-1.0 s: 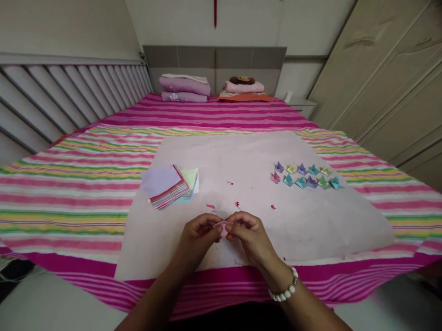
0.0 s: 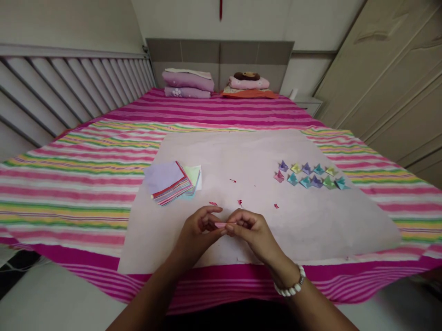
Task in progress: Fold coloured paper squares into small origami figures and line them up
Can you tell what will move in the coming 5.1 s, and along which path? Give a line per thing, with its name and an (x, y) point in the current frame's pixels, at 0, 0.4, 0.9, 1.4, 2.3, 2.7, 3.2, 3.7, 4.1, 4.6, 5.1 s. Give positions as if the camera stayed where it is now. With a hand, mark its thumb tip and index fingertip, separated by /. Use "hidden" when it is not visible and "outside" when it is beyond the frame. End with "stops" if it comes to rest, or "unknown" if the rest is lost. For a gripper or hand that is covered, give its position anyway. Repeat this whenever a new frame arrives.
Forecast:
pink origami figure: (221, 225) (227, 224) (228, 223) (231, 223) (230, 227) (229, 224) (225, 222) (228, 219) (229, 200) (233, 198) (235, 198)
left hand: (228, 229)/(221, 213) (229, 224)/(227, 227) (229, 220)/(227, 222) (231, 223)/(228, 230) (229, 221)/(228, 235) (227, 230)/(228, 219) (223, 216)/(225, 221) (226, 217)/(229, 215) (226, 197)/(226, 198) (231, 197)/(230, 199) (228, 201)/(235, 201)
right hand: (226, 225)/(230, 227) (225, 223)/(230, 226) (230, 218)/(230, 220) (231, 221)/(232, 224) (234, 220)/(234, 224) (234, 216)/(235, 221) (230, 223)/(226, 222) (230, 218)/(228, 220) (234, 199)/(233, 200) (236, 198)/(234, 200) (243, 202)/(240, 201)

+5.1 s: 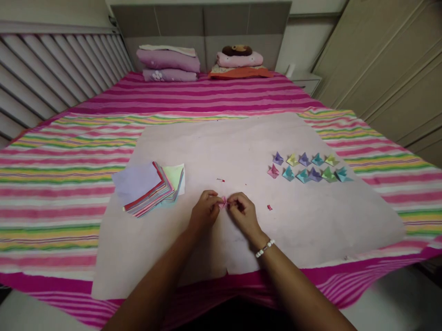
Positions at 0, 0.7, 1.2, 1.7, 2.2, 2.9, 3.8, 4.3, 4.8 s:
pink origami figure: (224, 201) (224, 202) (227, 203) (225, 201) (225, 198) (306, 149) (326, 149) (321, 151) (321, 151)
left hand: (216, 205)/(224, 203) (216, 202)/(223, 200) (222, 202)/(225, 200) (222, 199)/(223, 200) (221, 197)/(223, 200) (213, 194)/(213, 189) (215, 198)/(216, 194) (150, 188)/(151, 181) (131, 192)/(128, 190)
right hand: (232, 205)/(228, 204) (233, 206)/(228, 205) (232, 205)/(227, 205) (231, 205)/(226, 203) (230, 205)/(224, 206) (312, 155)/(307, 156) (323, 146)/(327, 146) (221, 184)/(218, 184) (161, 177)/(167, 181)

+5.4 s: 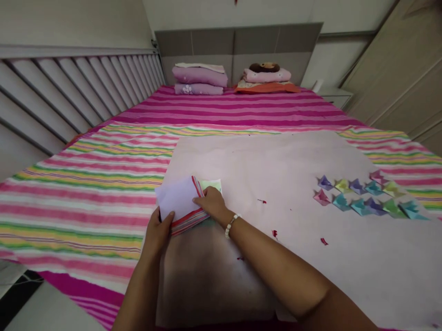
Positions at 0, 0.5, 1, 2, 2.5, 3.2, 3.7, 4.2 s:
lavender paper square: (178, 198) (177, 199) (194, 192) (197, 192) (200, 190) (194, 188) stops
stack of coloured paper squares: (187, 208) (186, 209) (197, 202) (200, 201) (204, 199) (196, 197) (199, 200) (199, 200)
left hand: (175, 210)/(172, 205) (175, 207)/(172, 204) (190, 197)/(188, 197) (191, 197)/(189, 194) unknown
right hand: (194, 200)/(201, 199) (194, 204)/(199, 199) (209, 199)/(216, 195) (212, 197)/(214, 189) (215, 192)/(221, 192) (206, 195)/(207, 191) (214, 201)/(212, 189) (212, 206)/(208, 188)

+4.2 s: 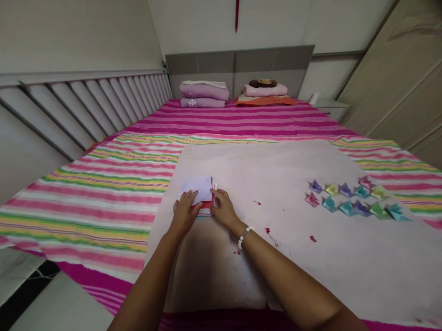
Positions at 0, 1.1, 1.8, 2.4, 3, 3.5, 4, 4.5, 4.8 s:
lavender paper square: (196, 189) (198, 191) (261, 251) (273, 270) (271, 274) (266, 239) (255, 235) (258, 241) (256, 239)
left hand: (199, 202)/(198, 192) (199, 202)/(203, 200) (247, 263)/(241, 234) (247, 267)/(251, 246) (250, 273)/(253, 259) (253, 249)/(250, 242) (264, 239)/(260, 231) (266, 242)/(262, 231) (267, 246)/(268, 239)
right hand: (212, 206)/(209, 189) (241, 227)/(239, 215) (281, 265)/(277, 262) (303, 288)/(296, 280) (303, 276)/(297, 267) (293, 252)/(299, 256) (278, 250)/(275, 231) (291, 262)/(275, 260) (287, 265)/(277, 262)

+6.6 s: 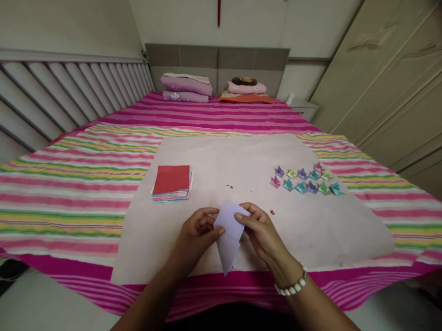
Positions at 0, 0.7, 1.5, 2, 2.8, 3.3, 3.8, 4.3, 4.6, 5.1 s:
left hand: (227, 227)/(220, 215) (223, 227)/(222, 223) (220, 229)/(220, 223) (222, 228)/(223, 226) (221, 229)/(224, 226) (221, 220)/(222, 214) (220, 232)/(220, 215) (221, 228)/(225, 218) (217, 233)/(223, 217) (227, 241)/(227, 221)
right hand: (236, 214)/(237, 207) (236, 223)/(237, 221) (224, 228)/(230, 223) (232, 220)/(230, 225) (230, 229)/(228, 220) (225, 225)/(224, 221) (233, 231)/(222, 217) (235, 230)/(223, 217) (237, 235)/(223, 223) (233, 228)/(227, 225)

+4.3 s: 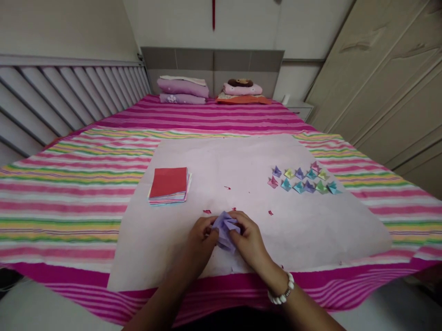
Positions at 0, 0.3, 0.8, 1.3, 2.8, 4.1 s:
lavender paper square: (225, 229) (225, 234) (227, 228) (230, 228) (219, 228) (219, 219)
left hand: (219, 231)/(223, 220) (215, 236)/(221, 219) (225, 244)/(224, 223) (224, 243)/(218, 217) (221, 241)/(221, 234) (226, 231)/(225, 235)
right hand: (233, 232)/(220, 219) (235, 237)/(220, 225) (231, 230)/(225, 227) (231, 225)/(229, 226) (230, 219)/(229, 225) (225, 232)/(224, 237)

